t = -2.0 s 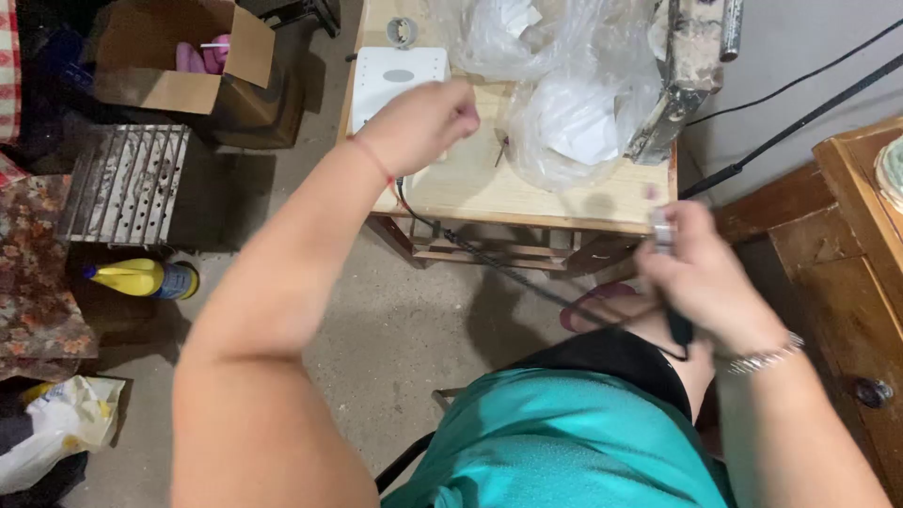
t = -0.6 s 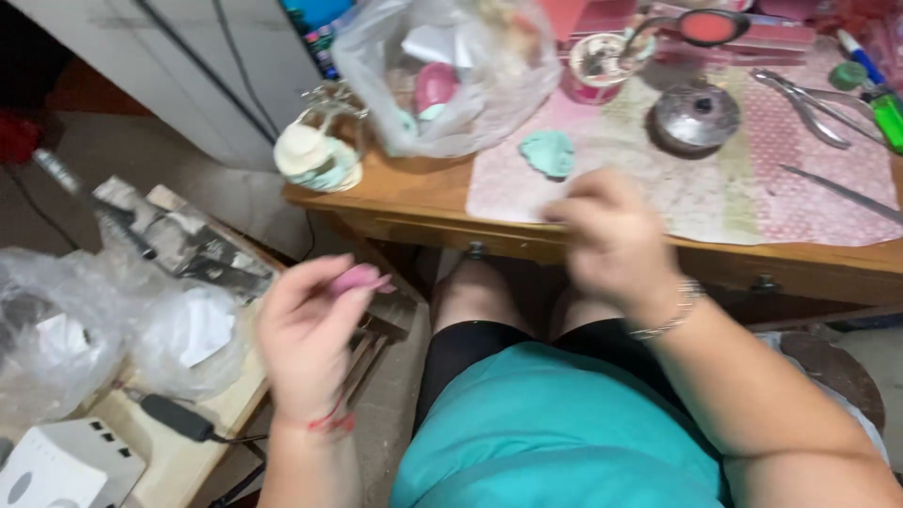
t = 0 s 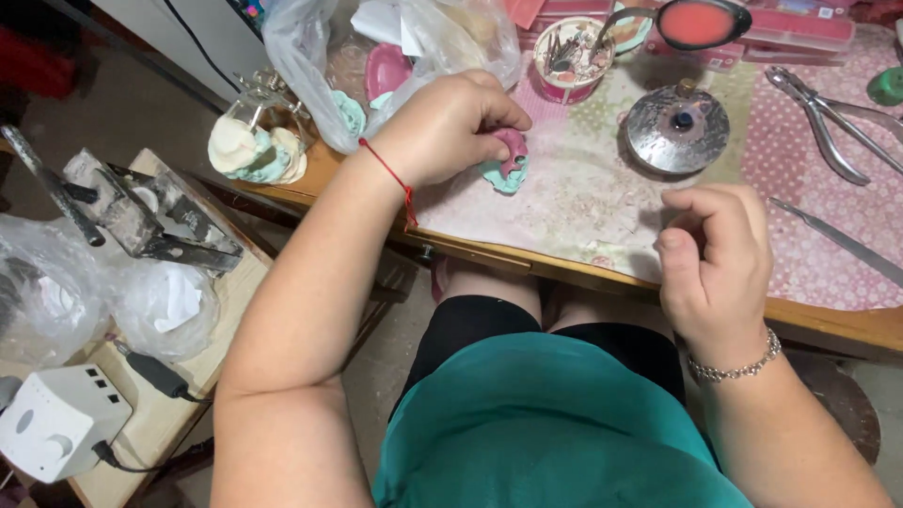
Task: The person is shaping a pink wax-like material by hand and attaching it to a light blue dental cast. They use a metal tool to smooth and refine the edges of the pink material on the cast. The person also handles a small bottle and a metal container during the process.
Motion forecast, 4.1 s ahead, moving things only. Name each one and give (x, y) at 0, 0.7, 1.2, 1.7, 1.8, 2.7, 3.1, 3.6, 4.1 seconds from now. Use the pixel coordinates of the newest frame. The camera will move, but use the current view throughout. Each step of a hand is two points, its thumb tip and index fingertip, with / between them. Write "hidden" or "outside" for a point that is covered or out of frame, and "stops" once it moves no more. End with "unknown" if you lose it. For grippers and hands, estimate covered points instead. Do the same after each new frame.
dark pink denture baseplate: (511, 147) (512, 154) (502, 162) (532, 213) (538, 224) (578, 234) (585, 230) (561, 188) (568, 187)
light blue dental cast: (505, 171) (510, 181) (510, 190) (573, 208) (579, 215) (597, 202) (600, 214) (560, 204) (570, 207)
left hand: (506, 155)/(527, 123) (507, 167)/(526, 142) (492, 169)/(507, 155) (530, 210)/(535, 179) (539, 215)/(541, 189) (575, 215)/(586, 202) (587, 223)/(547, 205) (568, 200)/(556, 160) (582, 192)/(565, 160)
right hand: (674, 230)/(673, 201) (670, 224)/(677, 200) (644, 219)/(656, 207) (559, 219)/(582, 171) (569, 226)/(586, 179) (594, 239)/(612, 204) (614, 233)/(607, 195) (742, 216)/(709, 190) (759, 208)/(798, 177)

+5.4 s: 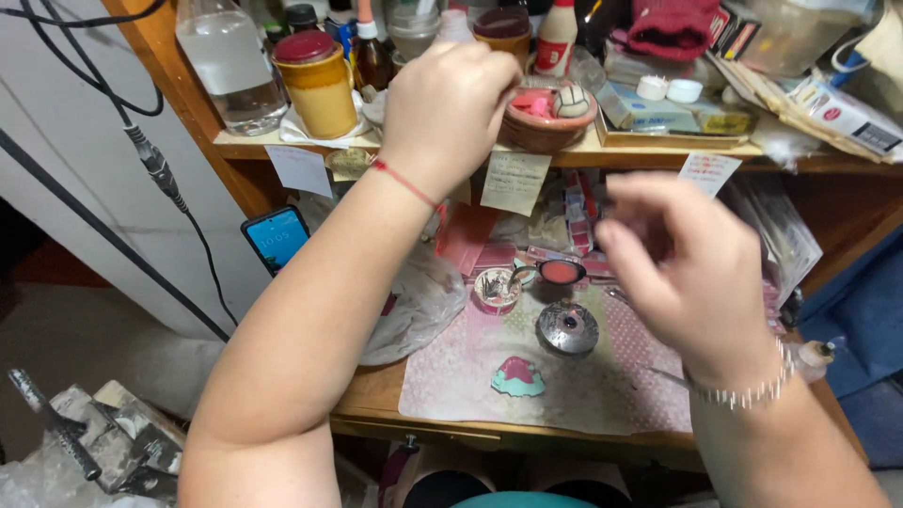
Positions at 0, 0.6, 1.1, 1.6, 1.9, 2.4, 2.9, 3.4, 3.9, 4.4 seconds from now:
coral pink wax stick: hidden hidden hidden hidden (564, 403) (615, 351) (588, 321) (596, 317) (573, 321) (563, 323)
left hand: (504, 87)/(504, 87) (523, 109)/(540, 100) unknown
right hand: (608, 227)/(611, 190) (605, 70)/(594, 55) (661, 143)/(647, 130) (639, 343)/(634, 330) (573, 409)/(574, 401) (618, 359)/(634, 350) (599, 324)/(618, 319) (606, 326)/(628, 322) (591, 325)/(612, 337) (593, 328)/(607, 344)

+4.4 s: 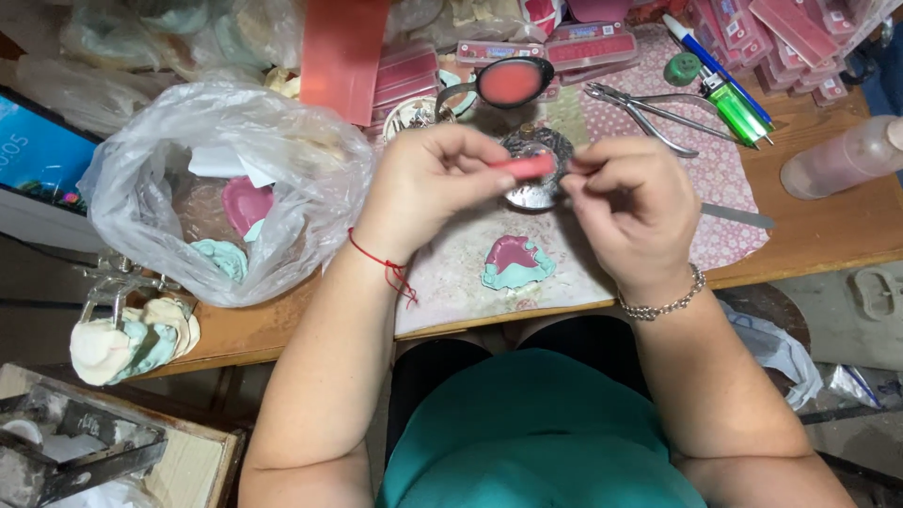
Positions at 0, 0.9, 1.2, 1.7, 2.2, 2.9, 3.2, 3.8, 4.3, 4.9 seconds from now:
coral pink wax stick: (522, 168) (511, 147) (546, 179) (557, 158) (537, 166) (542, 174) (522, 187) (568, 153) (568, 146) (546, 156)
left hand: (513, 182)/(507, 158) (501, 167)/(488, 153) (527, 178)/(518, 186) (492, 148)/(467, 154) (487, 140)/(463, 153) (552, 203)/(550, 191) (520, 205)/(520, 188) (495, 177)/(481, 158) (491, 159)/(474, 152) (490, 153)/(474, 151)
right hand: (569, 169)/(594, 192) (598, 150)/(623, 167) (556, 188)/(568, 169) (574, 166)/(610, 147) (560, 168)/(598, 153) (547, 204)/(561, 211) (557, 199)/(573, 167) (580, 168)/(588, 146) (579, 159)/(588, 133) (565, 159)/(571, 141)

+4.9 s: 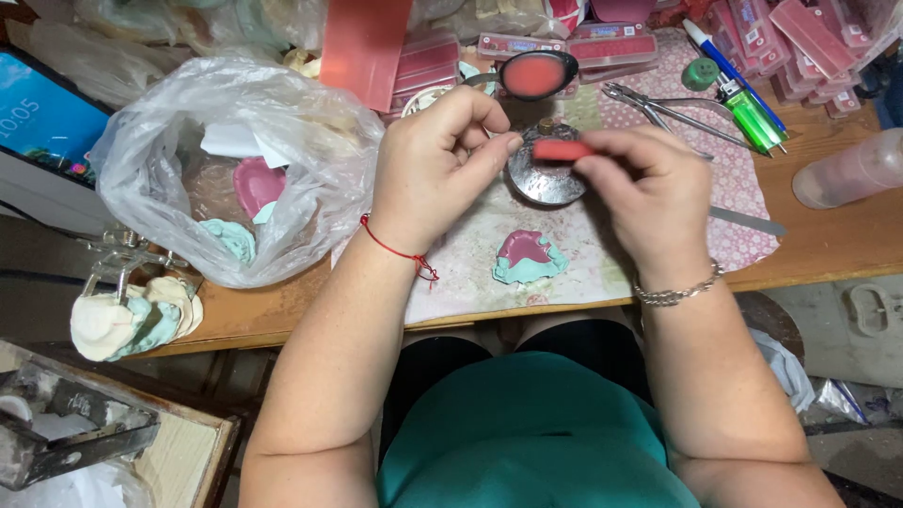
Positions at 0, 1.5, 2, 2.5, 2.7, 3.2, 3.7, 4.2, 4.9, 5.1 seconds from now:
coral pink wax stick: (564, 150) (557, 171) (587, 142) (565, 171) (567, 193) (574, 205) (580, 207) (576, 194) (585, 201) (583, 192)
left hand: (513, 141)/(499, 137) (547, 179)/(545, 158) (528, 152)/(519, 115) (555, 186)/(553, 125) (565, 201)/(570, 173) (583, 210)/(581, 197) (584, 213)/(588, 199) (584, 202)/(588, 170) (589, 204)/(595, 182) (585, 196)/(588, 169)
right hand: (584, 154)/(591, 135) (574, 181)/(582, 159) (601, 156)/(607, 135) (583, 179)/(592, 163) (580, 198)/(584, 179) (576, 215)/(584, 197) (584, 218)/(588, 198) (583, 204)/(592, 175) (589, 211)/(602, 189) (592, 200)/(604, 179)

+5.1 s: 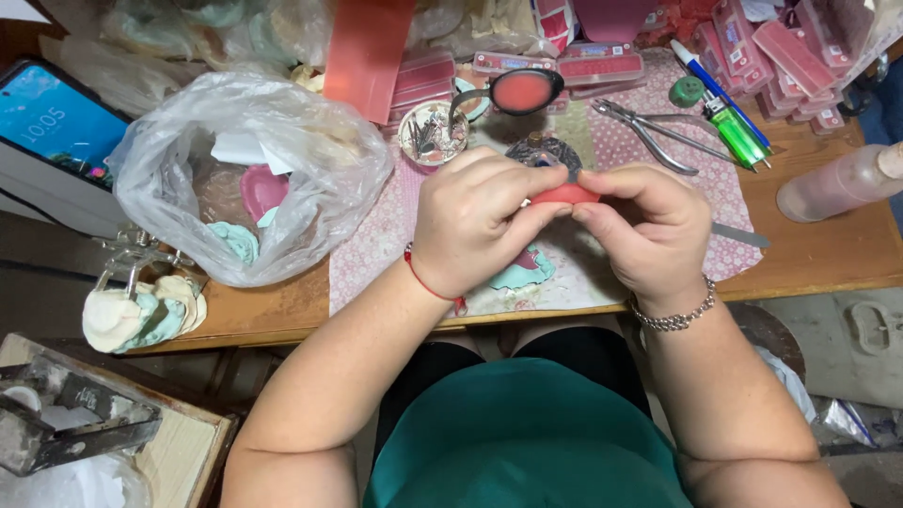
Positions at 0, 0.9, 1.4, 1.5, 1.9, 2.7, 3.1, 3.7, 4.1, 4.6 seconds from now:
coral pink wax stick: (566, 193) (560, 230) (557, 230) (553, 234) (562, 252) (573, 236) (569, 248) (574, 249) (578, 249) (588, 264)
left hand: (565, 196)/(567, 170) (546, 233)/(537, 211) (553, 237)/(549, 204) (554, 239)/(543, 211) (563, 258)/(548, 232) (551, 244)/(543, 217) (550, 255)/(537, 244) (555, 254)/(548, 230) (564, 263)/(563, 243) (565, 278)/(583, 258)
right hand: (576, 203)/(587, 182) (569, 235)/(584, 210) (573, 236)/(580, 209) (570, 240)/(577, 211) (584, 259)/(600, 229) (583, 249)/(610, 215) (577, 259)/(607, 234) (583, 259)/(614, 234) (588, 253)/(610, 230) (582, 271)/(605, 246)

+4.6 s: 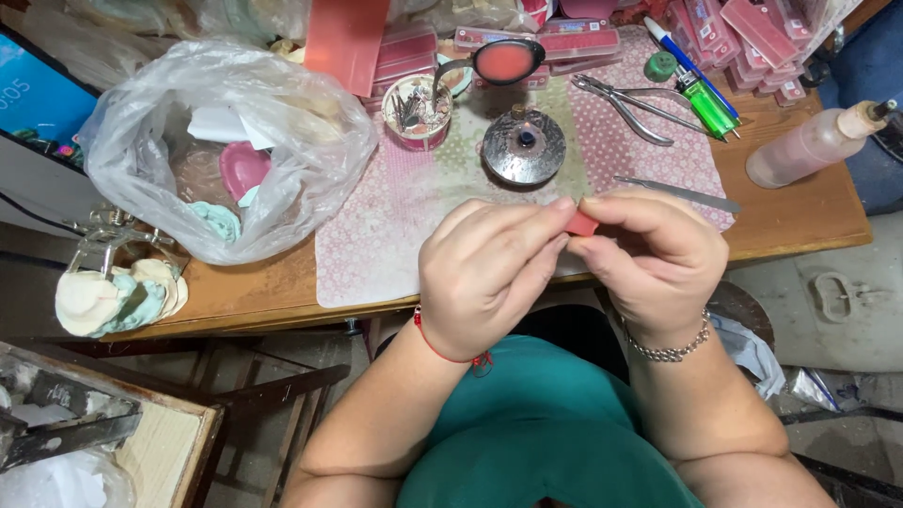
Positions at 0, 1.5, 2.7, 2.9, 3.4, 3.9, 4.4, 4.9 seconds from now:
coral pink wax stick: (577, 222) (564, 223) (547, 233) (545, 236) (543, 232) (548, 219) (554, 227) (537, 186)
left hand: (557, 232)/(574, 208) (551, 226)/(545, 205) (548, 239)/(548, 215) (546, 242)/(546, 223) (545, 236)/(543, 217) (540, 228)/(519, 208) (547, 239)/(523, 223) (487, 214)/(455, 170)
right hand: (570, 233)/(591, 208) (571, 234)/(594, 206) (564, 244)/(580, 217) (562, 247)/(577, 219) (558, 240)/(576, 219) (560, 238)/(583, 209) (566, 238)/(590, 217) (550, 198)/(560, 180)

